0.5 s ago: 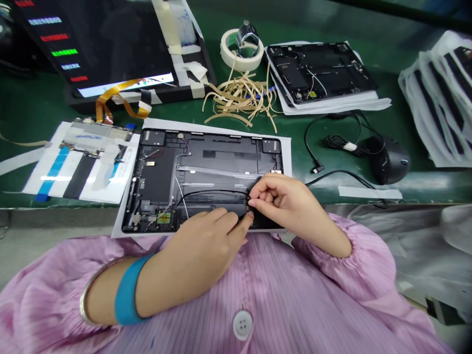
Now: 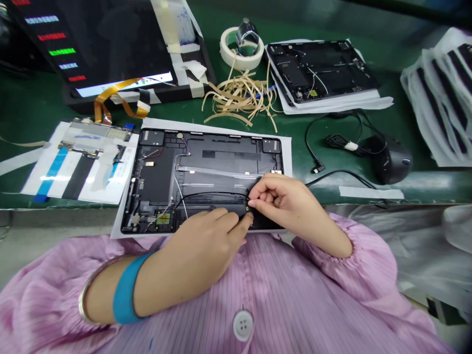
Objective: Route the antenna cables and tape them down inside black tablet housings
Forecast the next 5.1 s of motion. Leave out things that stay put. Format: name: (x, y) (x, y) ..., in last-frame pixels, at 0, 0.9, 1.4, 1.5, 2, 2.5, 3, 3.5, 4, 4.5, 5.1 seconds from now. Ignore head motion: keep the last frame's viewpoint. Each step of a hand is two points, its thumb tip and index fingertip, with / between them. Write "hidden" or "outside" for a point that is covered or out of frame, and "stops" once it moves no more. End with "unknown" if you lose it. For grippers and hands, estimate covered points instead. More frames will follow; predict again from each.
thin black antenna cable: (225, 192) (227, 186) (224, 186) (226, 186) (234, 186) (234, 185) (234, 185) (233, 185) (233, 186) (220, 183) (212, 183)
left hand: (241, 238)/(252, 218) (226, 229)/(250, 214) (225, 193)/(223, 182) (226, 188)/(224, 182) (233, 183)/(230, 176) (232, 182)/(229, 174) (229, 181)/(229, 173) (228, 180)/(228, 174) (226, 182)/(228, 175) (211, 179)/(208, 169) (193, 179)/(196, 172)
right hand: (253, 201)/(253, 203) (261, 181)/(253, 181) (250, 191)/(251, 191) (252, 192)/(251, 193) (266, 217)/(253, 207) (259, 216)/(247, 199) (257, 210)/(245, 191) (255, 207)/(244, 188) (253, 205)/(242, 185) (247, 203)/(234, 184) (247, 203)/(235, 184)

